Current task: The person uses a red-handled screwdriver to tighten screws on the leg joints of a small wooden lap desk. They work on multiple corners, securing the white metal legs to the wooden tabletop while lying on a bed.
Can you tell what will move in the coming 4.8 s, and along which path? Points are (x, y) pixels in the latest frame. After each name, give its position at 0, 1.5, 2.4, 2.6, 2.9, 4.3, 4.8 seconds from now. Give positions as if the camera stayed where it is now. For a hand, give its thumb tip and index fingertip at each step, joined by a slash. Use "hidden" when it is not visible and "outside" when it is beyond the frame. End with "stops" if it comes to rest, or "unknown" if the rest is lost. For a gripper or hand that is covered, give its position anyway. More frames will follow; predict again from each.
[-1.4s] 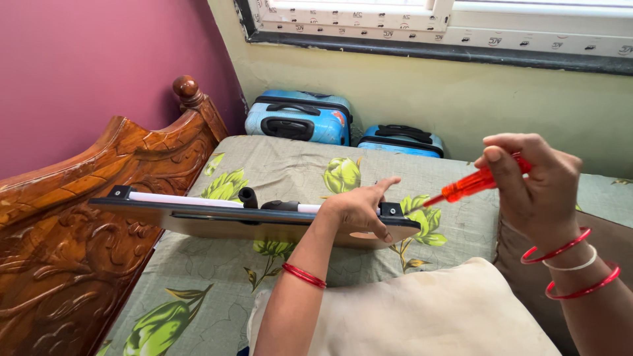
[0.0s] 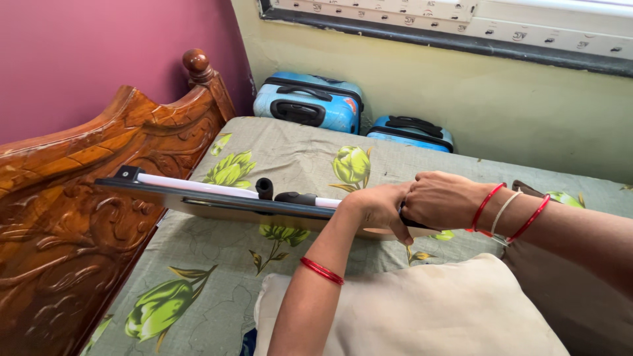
red-handled screwdriver: hidden (460, 186) (445, 188) (449, 175) (460, 179) (476, 183) (470, 186)
left hand: (404, 247)/(425, 200) (408, 245)/(417, 217) (405, 243)/(414, 215) (406, 243)/(413, 216) (404, 242)/(414, 211) (407, 243)/(413, 206) (405, 243)/(411, 206)
right hand: (420, 219)/(429, 219) (459, 150)/(471, 146) (435, 164)/(438, 145) (438, 140)/(445, 137) (454, 171)/(462, 136) (480, 189)/(481, 157) (462, 178)/(485, 156)

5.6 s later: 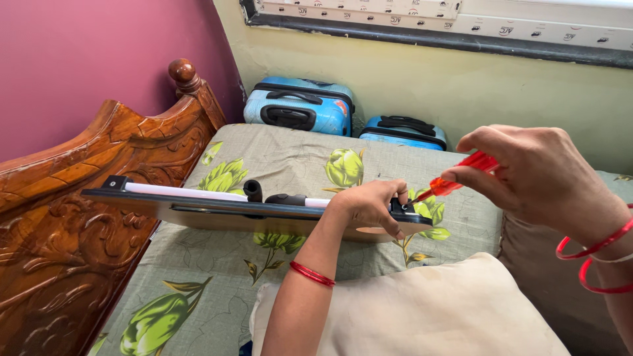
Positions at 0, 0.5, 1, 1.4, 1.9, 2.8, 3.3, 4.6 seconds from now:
red-handled screwdriver: (455, 178) (454, 181) (453, 175) (455, 180) (452, 186) (456, 185) (468, 164) (469, 231)
left hand: (396, 241)/(401, 204) (398, 241)/(401, 205) (395, 241)/(399, 205) (396, 241)/(399, 204) (396, 240)/(399, 204) (396, 240)/(400, 203) (396, 240)/(401, 203) (395, 240)/(407, 170)
right hand: (448, 177)/(465, 152) (449, 178)/(465, 152) (456, 181)/(455, 155) (448, 172)/(464, 146) (439, 189)/(456, 152) (444, 184)/(464, 145) (466, 169)/(477, 128) (415, 211)/(401, 202)

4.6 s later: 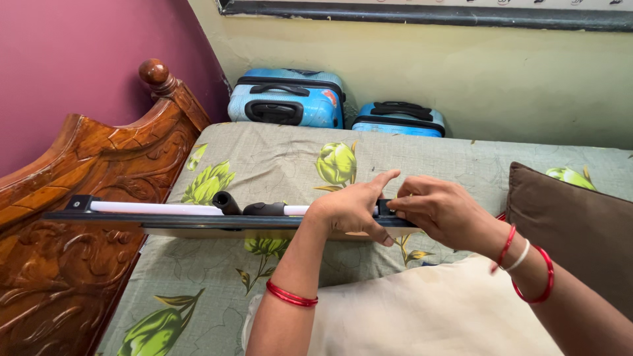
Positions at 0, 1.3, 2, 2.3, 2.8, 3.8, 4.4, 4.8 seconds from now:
wooden folding lap desk: (247, 222) (244, 223) (246, 224) (243, 224) (243, 223) (244, 225) (244, 228) (259, 259)
small metal bolt: hidden hidden hidden hidden hidden hidden (418, 212) (422, 253)
left hand: (386, 247)/(395, 170) (387, 250)/(397, 169) (388, 252)/(398, 173) (388, 253)/(399, 174) (385, 250)/(396, 174) (390, 252)/(403, 173) (390, 262)/(401, 195) (403, 322)/(413, 256)
right hand: (404, 216)/(390, 207) (402, 225)/(404, 218) (398, 217)/(397, 207) (401, 218)/(409, 215) (402, 217)/(407, 211) (391, 214)/(394, 211) (420, 215)/(418, 209) (428, 265)/(427, 261)

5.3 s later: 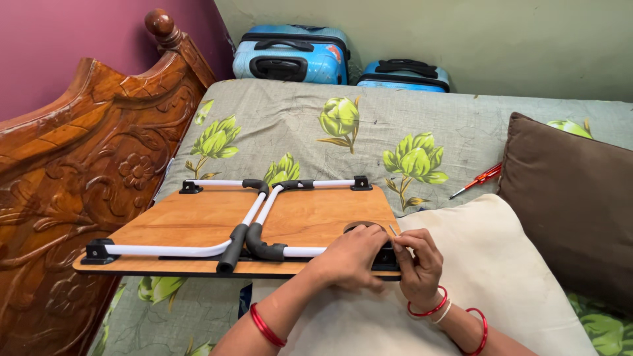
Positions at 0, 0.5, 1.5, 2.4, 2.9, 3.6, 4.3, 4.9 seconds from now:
wooden folding lap desk: (259, 225) (272, 234) (276, 233) (274, 215) stops
small metal bolt: (394, 231) (406, 214) (393, 213) (379, 192) hidden hidden hidden hidden
left hand: (384, 291)/(388, 243) (383, 241)/(382, 245) (369, 242)/(375, 239) (375, 198)/(369, 188) (379, 191)/(378, 189) (376, 184)/(376, 184) (371, 174)/(372, 175) (366, 168)/(367, 165)
right hand: (396, 241)/(396, 238) (414, 202)/(412, 201) (401, 217)/(398, 215) (381, 198)/(380, 194) (413, 180)/(411, 180) (401, 176)/(401, 174) (389, 133)/(390, 131) (394, 111)/(393, 111)

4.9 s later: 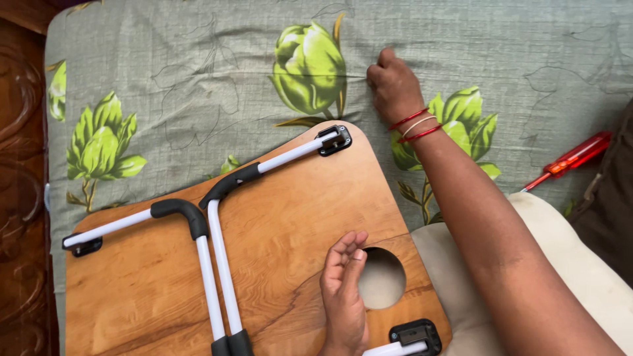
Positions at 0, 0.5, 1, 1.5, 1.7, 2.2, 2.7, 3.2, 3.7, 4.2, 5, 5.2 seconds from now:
wooden folding lap desk: (232, 282) (232, 282) (232, 282) (232, 282) (232, 282) (232, 282) (239, 288) (253, 255) (259, 250) (257, 261) (284, 304) (300, 300)
red-handled screwdriver: (564, 165) (564, 165) (564, 165) (564, 165) (564, 165) (511, 148) (463, 179) (408, 206) (371, 265) (440, 219) (496, 255) (491, 232)
left hand: (358, 255)/(356, 235) (349, 256)/(348, 237) (352, 256)/(353, 238) (357, 259)/(356, 243) (356, 257)/(354, 241) (324, 287)/(315, 269) outside/(240, 339) outside outside outside outside outside
right hand: (376, 80)/(373, 82) (407, 69)/(401, 66) (411, 112)/(406, 105) (518, 97)/(518, 88) (506, 138)/(518, 126) (470, 161)/(480, 160) (465, 182)/(469, 179) (434, 239)/(455, 191) (395, 302)/(383, 254) (437, 259)/(421, 240) (456, 285)/(454, 277) (438, 242)/(432, 223)

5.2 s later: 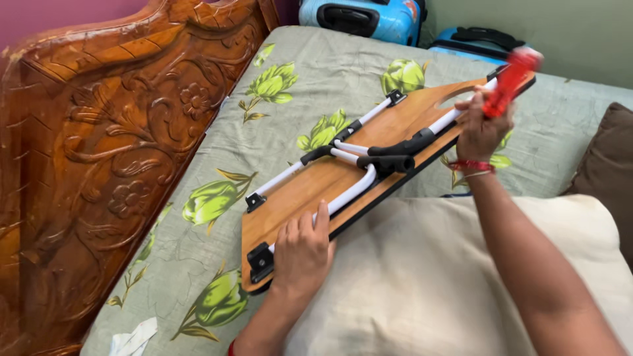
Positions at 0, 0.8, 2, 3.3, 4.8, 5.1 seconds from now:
wooden folding lap desk: (361, 163) (373, 176) (336, 159) stops
red-handled screwdriver: (505, 91) (493, 158) (415, 76) (338, 120) (323, 121) (302, 110)
left hand: (332, 241)/(322, 198) (391, 260)/(375, 220) (380, 183)/(378, 176) (371, 172)/(375, 170) (401, 184)/(407, 176) (398, 188)/(407, 180)
right hand: (478, 89)/(477, 85) (468, 156)/(470, 148) (459, 127)/(445, 130) (453, 138)/(390, 163) (395, 152)/(424, 152) (394, 155)/(402, 145)

